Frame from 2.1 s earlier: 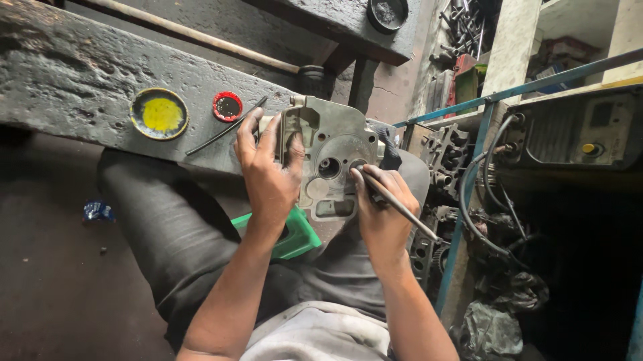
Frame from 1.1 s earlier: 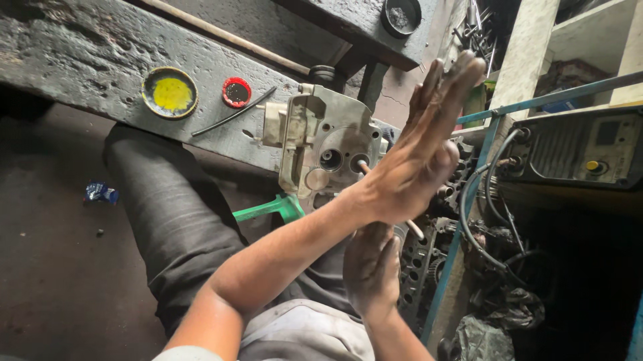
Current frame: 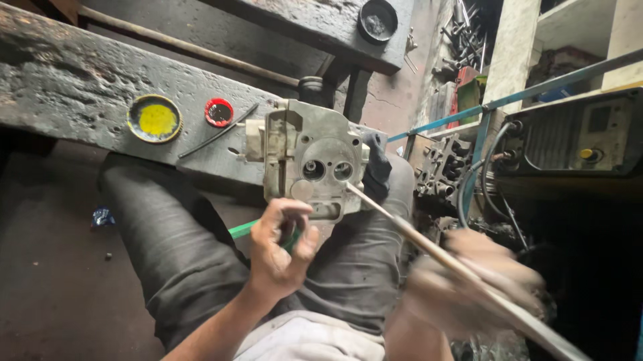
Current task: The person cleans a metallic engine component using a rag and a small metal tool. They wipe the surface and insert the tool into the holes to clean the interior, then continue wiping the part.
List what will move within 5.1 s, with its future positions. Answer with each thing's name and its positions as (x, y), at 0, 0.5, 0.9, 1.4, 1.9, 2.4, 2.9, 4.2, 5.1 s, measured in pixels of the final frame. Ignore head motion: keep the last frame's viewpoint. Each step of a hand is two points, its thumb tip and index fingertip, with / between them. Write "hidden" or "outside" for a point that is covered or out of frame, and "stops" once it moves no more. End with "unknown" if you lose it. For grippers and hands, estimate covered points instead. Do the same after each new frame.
metal cylinder head: (309, 160) (309, 160) (309, 160) (309, 160) (309, 160) (309, 160) (309, 160) (316, 201) (297, 240)
wooden lapping stick with suction cup: (482, 286) (425, 224) (424, 236) (393, 178) hidden hidden hidden hidden (359, 142)
small steel engine valve: (374, 204) (335, 244) (337, 250) (246, 209) (203, 216) (121, 239) (112, 239) (193, 257) (154, 279)
left hand: (315, 230)/(306, 215) (326, 261)/(330, 244) (328, 266)/(328, 247) (233, 209)/(239, 198) (206, 216)/(198, 206) (132, 235)/(114, 233) (118, 239)/(109, 231) (229, 224)/(225, 195) (194, 240)/(188, 210)
right hand: (475, 257)/(459, 245) (426, 231)/(400, 228) (393, 247)/(378, 236) (373, 208)/(384, 210) (385, 192)/(389, 182) (190, 173)/(182, 142) (176, 186)/(157, 157) (399, 154)/(370, 142) (396, 177)/(364, 165)

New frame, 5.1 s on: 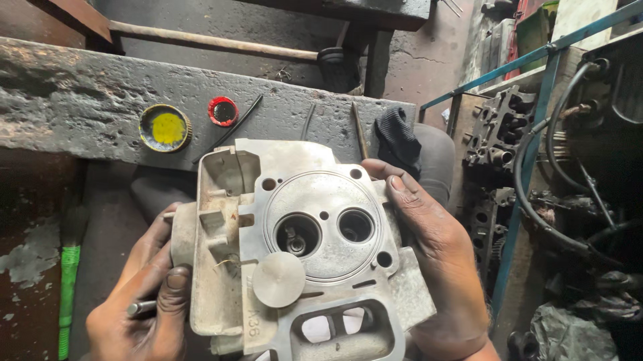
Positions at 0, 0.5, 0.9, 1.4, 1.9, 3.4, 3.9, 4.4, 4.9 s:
metal cylinder head: (296, 251) (310, 236) (327, 186) (327, 153) (320, 159) (315, 155) stops
small steel engine valve: (146, 307) (190, 275) (234, 225) (255, 183) (251, 191) hidden hidden hidden (239, 241)
left hand: (182, 264)/(179, 230) (215, 239)/(216, 207) (256, 204)/(254, 187) (272, 171)/(268, 158) (261, 183)/(249, 158) (290, 197)/(285, 184) (296, 197)/(286, 183) (271, 199)/(268, 191) (244, 248)/(233, 216)
right hand: (399, 176)/(364, 161) (416, 175)/(392, 166) (407, 153)/(398, 143) (388, 128)/(385, 119) (381, 137)/(383, 114) (174, 153)/(174, 147) (182, 159)/(181, 155) (180, 181)/(151, 155) (337, 311)/(300, 216)

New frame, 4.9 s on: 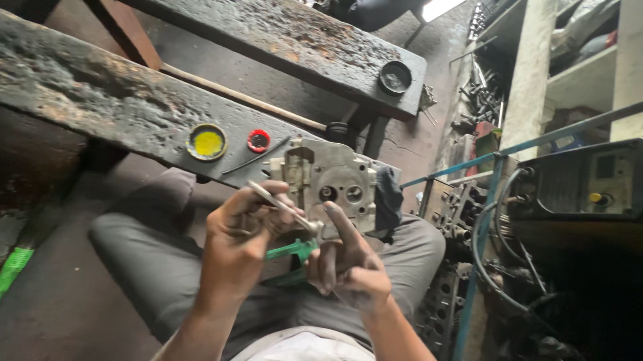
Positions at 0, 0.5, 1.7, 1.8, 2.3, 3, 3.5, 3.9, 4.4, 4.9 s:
small steel engine valve: (285, 208) (365, 226) (367, 233) (366, 232) (363, 229) (363, 229) (366, 228) (361, 225) (355, 220) (352, 225)
left hand: (288, 213)/(285, 189) (361, 235)/(374, 224) (366, 230)/(378, 227) (364, 231)/(375, 226) (360, 230)/(372, 225) (363, 231)/(369, 224) (367, 234)/(366, 220) (365, 233)/(360, 217) (362, 231)/(355, 219) (355, 229)/(349, 222)
right hand: (344, 280)/(328, 202) (349, 275)/(401, 234) (366, 265)/(379, 230) (370, 266)/(401, 233) (368, 260)/(392, 225) (364, 256)/(388, 234) (366, 257)/(396, 220) (366, 248)/(400, 229) (366, 249)/(374, 227) (363, 249)/(357, 231)

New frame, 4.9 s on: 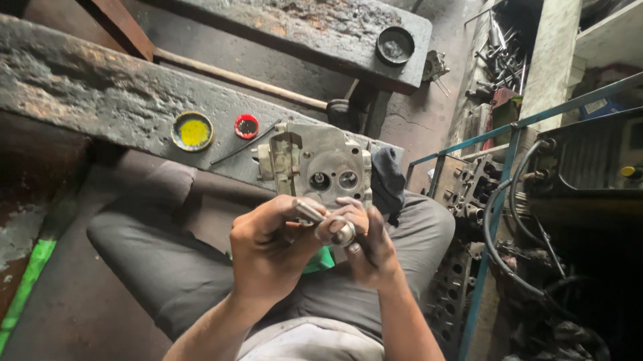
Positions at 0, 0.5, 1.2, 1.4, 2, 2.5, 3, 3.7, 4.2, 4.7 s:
small steel engine valve: (325, 220) (304, 218) (102, 240) (105, 240) (115, 223) (260, 202) (269, 208) (257, 201) (251, 185) (256, 185)
left hand: (328, 224)/(321, 217) (318, 221)/(307, 221) (124, 229)/(108, 238) (126, 231)/(110, 236) (141, 216)/(123, 219) (269, 205)/(265, 184) (275, 213)/(281, 195) (256, 220)/(265, 190) (259, 194)/(254, 175) (262, 196)/(259, 177)
right hand: (347, 242)/(337, 225) (335, 236)/(319, 232) (214, 169)/(246, 129) (219, 156)/(257, 126) (228, 206)/(229, 135) (327, 278)/(314, 206) (340, 270)/(320, 202) (358, 224)/(347, 175) (378, 177)/(384, 173) (380, 174)/(389, 177)

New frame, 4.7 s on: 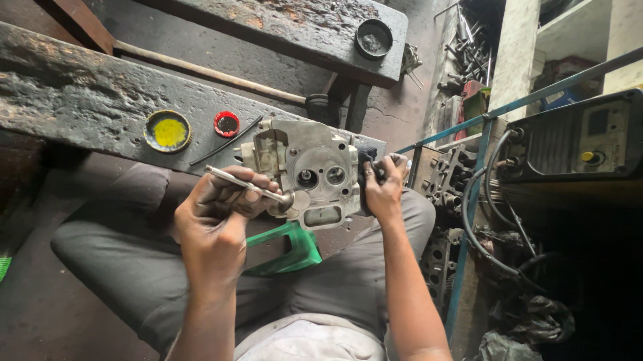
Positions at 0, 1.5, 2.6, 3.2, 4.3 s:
small steel engine valve: (249, 186) (360, 227) (334, 175) stops
dark rag: (368, 170) (368, 170) (368, 170) (368, 170) (376, 245)
left hand: (254, 196)/(250, 177) (338, 258)/(333, 242) (241, 190)/(230, 180) (245, 192)/(235, 180) (369, 274)/(370, 230)
right hand: (365, 167)/(373, 169) (371, 235)/(387, 210) (330, 212)/(351, 196) (376, 188)/(389, 175) (396, 264)/(387, 245)

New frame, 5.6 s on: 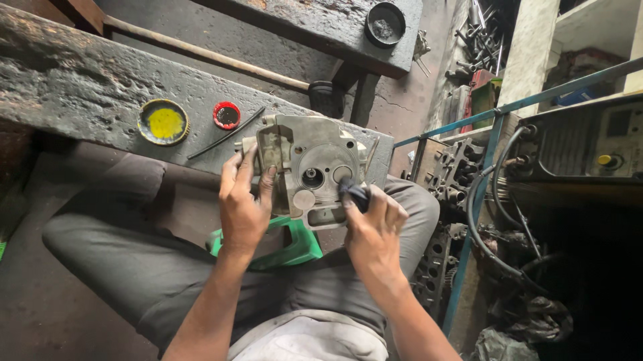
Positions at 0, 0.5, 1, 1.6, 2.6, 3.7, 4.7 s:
wooden lapping stick with suction cup: (371, 157) (371, 157) (371, 157) (371, 157) (371, 157) (427, 226) (459, 303)
dark rag: (355, 195) (356, 184) (362, 195) (364, 195) (322, 276) (324, 252) (346, 237)
left hand: (274, 170)/(255, 145) (274, 167)/(257, 141) (278, 167)/(260, 143) (279, 168)/(261, 143) (332, 284)/(332, 270) (331, 248)/(330, 257) (347, 256)/(339, 238)
right hand: (357, 219)/(345, 191) (352, 217)/(342, 186) (354, 221)/(346, 191) (357, 222)/(348, 192) (355, 256)/(372, 245) (416, 217)/(412, 215) (387, 278)/(392, 269)

